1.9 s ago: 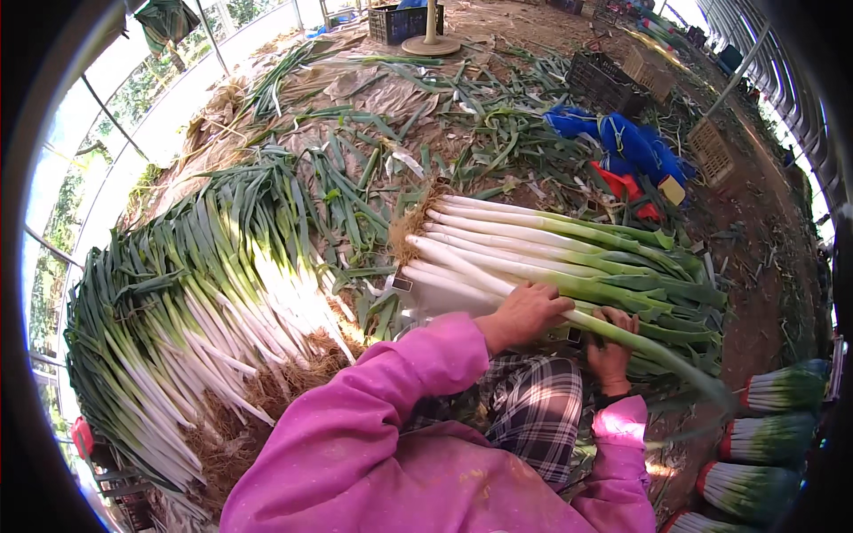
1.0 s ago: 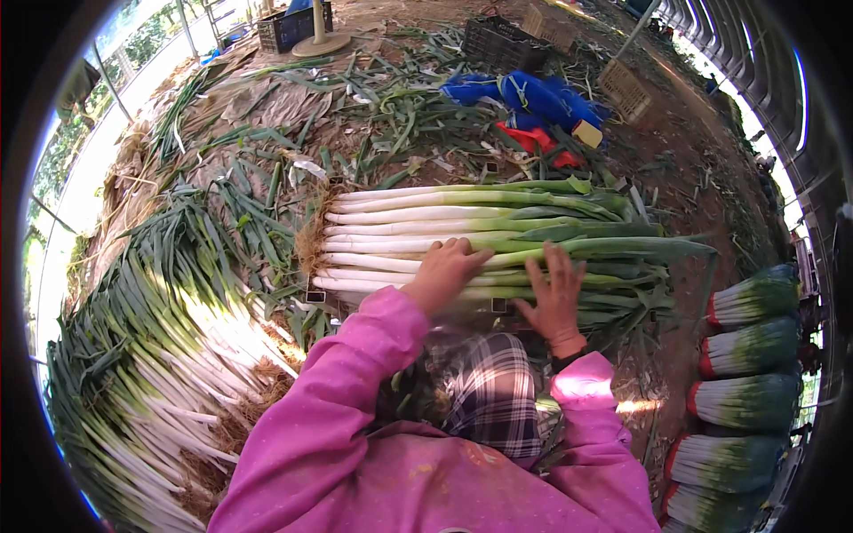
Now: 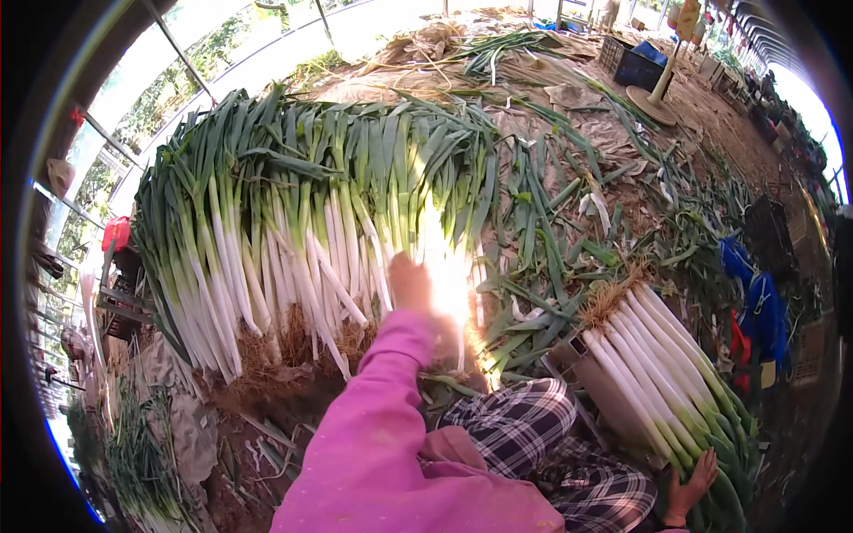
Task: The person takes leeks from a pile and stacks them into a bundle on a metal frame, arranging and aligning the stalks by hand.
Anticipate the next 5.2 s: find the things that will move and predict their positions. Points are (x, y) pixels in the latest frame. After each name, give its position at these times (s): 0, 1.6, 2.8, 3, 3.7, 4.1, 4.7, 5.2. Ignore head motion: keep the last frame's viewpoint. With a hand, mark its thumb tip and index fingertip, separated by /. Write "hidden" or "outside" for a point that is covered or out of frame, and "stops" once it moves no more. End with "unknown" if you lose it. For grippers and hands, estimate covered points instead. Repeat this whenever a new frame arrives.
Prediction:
long white and green leek: (404, 253) (681, 416) (690, 382) (695, 396) (691, 392) (691, 392) (683, 404) (681, 407)
left hand: (419, 257)/(404, 249) (666, 394)/(686, 394) (676, 367)/(684, 359) (680, 391)/(687, 384) (665, 417)/(682, 409) (650, 393)/(665, 378) (677, 395)/(687, 387) (680, 408)/(690, 401)
right hand: (678, 467)/(707, 449) (663, 468)/(699, 449) (696, 464)/(702, 461) (690, 463)/(697, 460) (691, 444)/(702, 433) (701, 458)/(708, 452) (700, 459)/(708, 453) (706, 456)/(714, 449)

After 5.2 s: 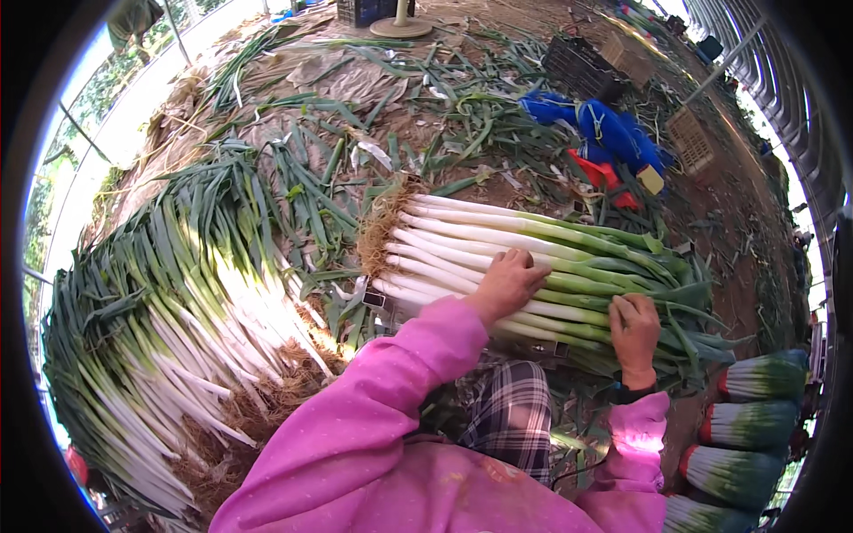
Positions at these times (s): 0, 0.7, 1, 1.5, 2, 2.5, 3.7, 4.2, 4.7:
long white and green leek: hidden hidden hidden hidden (242, 307) (327, 205) (577, 273) (345, 223) (300, 254)
left hand: (543, 280)/(550, 266) (438, 271)/(423, 237) (442, 272)/(425, 238) (300, 279)/(288, 271) (251, 319)/(250, 317) (303, 192)/(307, 186) (554, 272)/(571, 256) (339, 225)/(334, 205) (250, 314)/(240, 312)
right hand: (611, 306)/(615, 294) (581, 303)/(589, 282) (581, 299)/(587, 281) (603, 292)/(607, 274) (601, 293)/(606, 274) (592, 299)/(600, 279) (576, 300)/(589, 284) (591, 297)/(600, 282) (604, 299)/(610, 283)

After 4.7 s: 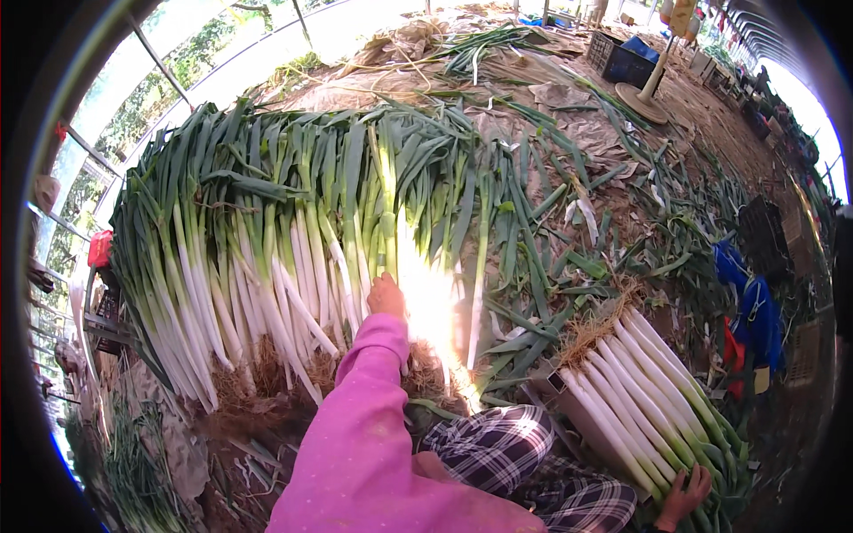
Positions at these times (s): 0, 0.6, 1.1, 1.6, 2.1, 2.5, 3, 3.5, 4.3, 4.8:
long white and green leek: hidden hidden (392, 263) (614, 274) (665, 415) (658, 412) (652, 405) stops
long white and green leek: hidden hidden hidden hidden hidden hidden hidden hidden (411, 257) (639, 269)
left hand: (404, 286)/(394, 278) (393, 268)/(386, 252) (405, 270)/(393, 256) (631, 310)/(641, 273) (676, 427)/(692, 417) (666, 420)/(680, 411) (624, 372)/(636, 352) (536, 319)/(536, 314) (439, 266)/(435, 266) (676, 264)/(668, 240)
right hand: (688, 476)/(700, 467) (686, 477)/(698, 469) (686, 476)/(698, 468) (677, 469)/(693, 463) (676, 466)/(691, 462) (678, 469)/(691, 463) (678, 463)/(699, 448) stops

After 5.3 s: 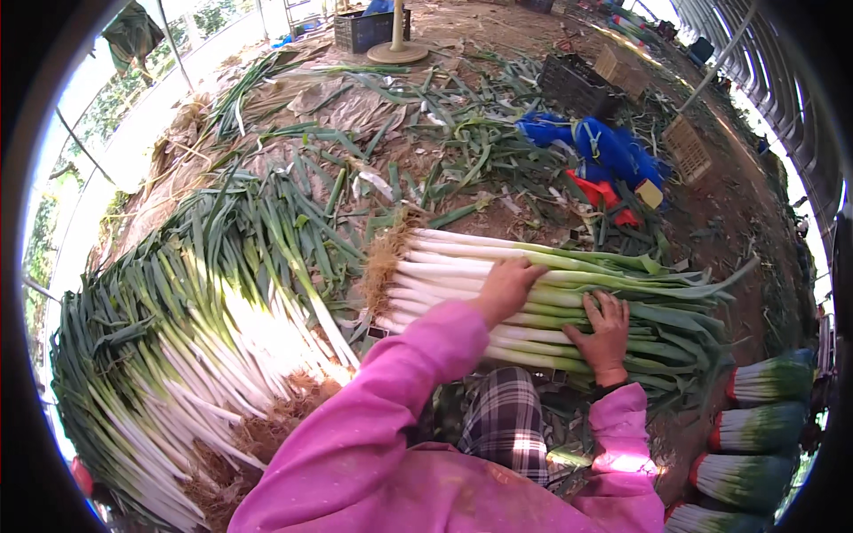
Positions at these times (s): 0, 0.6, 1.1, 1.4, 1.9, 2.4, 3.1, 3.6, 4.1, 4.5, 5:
long white and green leek: (549, 276) (531, 273) (547, 274) (547, 274) (547, 274) (547, 274) (547, 274) hidden hidden hidden hidden
long white and green leek: hidden hidden hidden (220, 337) (238, 319) (336, 229) (549, 258) (539, 262) stops
left hand: (531, 280)/(546, 267) (512, 275)/(525, 268) (245, 341)/(241, 341) (226, 341)/(225, 342) (239, 313)/(238, 315) (340, 219)/(331, 205) (535, 262)/(546, 248) (523, 268)/(536, 258) (460, 265)/(463, 248) (418, 259)/(420, 245) (250, 366)/(245, 369)
right hand: (568, 325)/(590, 294) (585, 302)/(599, 275) (595, 315)/(608, 273) (605, 313)/(617, 273) (608, 312)/(621, 273) (586, 316)/(609, 277) (570, 317)/(596, 282) (591, 288)/(604, 258) (582, 295)/(598, 270) (601, 305)/(613, 270) (607, 300)/(613, 263)

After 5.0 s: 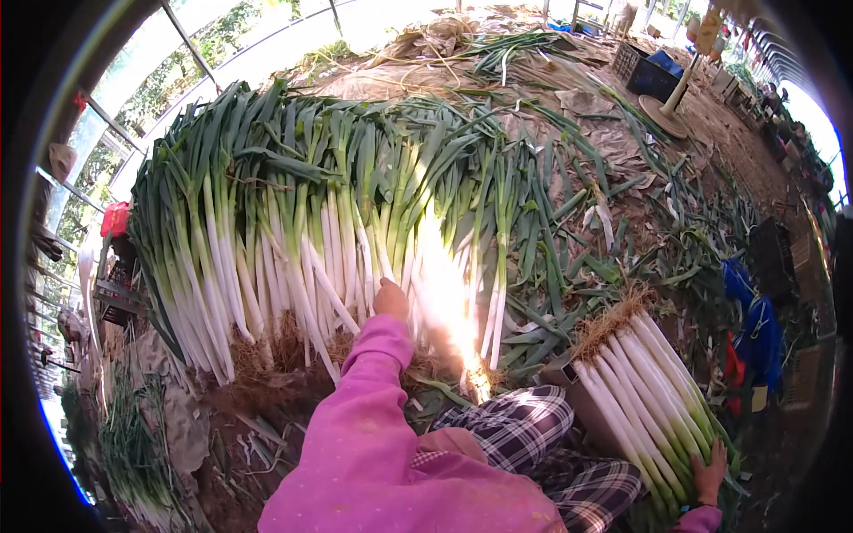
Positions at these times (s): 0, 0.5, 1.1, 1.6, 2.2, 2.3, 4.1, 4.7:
long white and green leek: (365, 247) (368, 254) (409, 268) (541, 215) (704, 413) (702, 414) (687, 399) (687, 399)
long white and green leek: hidden hidden hidden hidden hidden hidden (444, 278) (477, 267)
left hand: (398, 288)/(389, 286) (392, 295)/(385, 293) (430, 295)/(423, 291) (545, 190)/(538, 183) (706, 411)/(720, 408) (698, 416)/(713, 412) (449, 300)/(440, 300) (482, 270)/(478, 275)
right hand: (693, 463)/(718, 439) (694, 464)/(718, 440) (693, 464)/(719, 440) (687, 464)/(716, 444) (677, 455)/(707, 443) (677, 456)/(707, 444) (708, 465)/(725, 442) (704, 465)/(724, 442)

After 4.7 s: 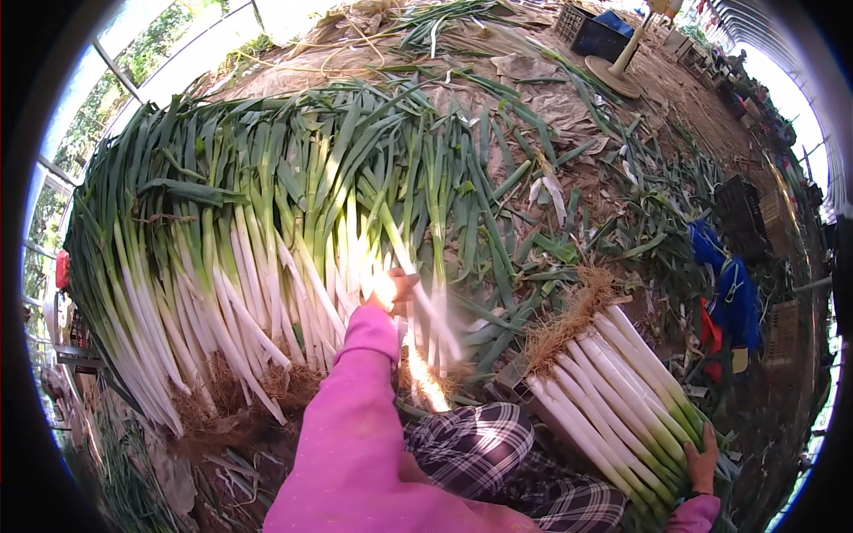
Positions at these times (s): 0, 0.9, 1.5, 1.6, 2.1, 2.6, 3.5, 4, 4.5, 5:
long white and green leek: (407, 266) (714, 287) (667, 381) (670, 382) (667, 381) (663, 381) (669, 370) stops
left hand: (412, 268)/(409, 274) (745, 327)/(747, 304) (684, 393)/(684, 383) (687, 392)/(686, 383) (640, 340)/(633, 329) (631, 334)/(629, 323) (649, 376)/(655, 349) (635, 362)/(643, 329) (604, 348)/(612, 316) (358, 379)/(353, 369)
right hand: (688, 448)/(707, 422) (673, 435)/(698, 416) (670, 436)/(695, 418) (669, 436)/(695, 418) (670, 437)/(696, 419) (671, 435)/(695, 418) (728, 531)/(744, 518) (681, 450)/(701, 430) (675, 440)/(694, 422) (673, 440)/(691, 420)

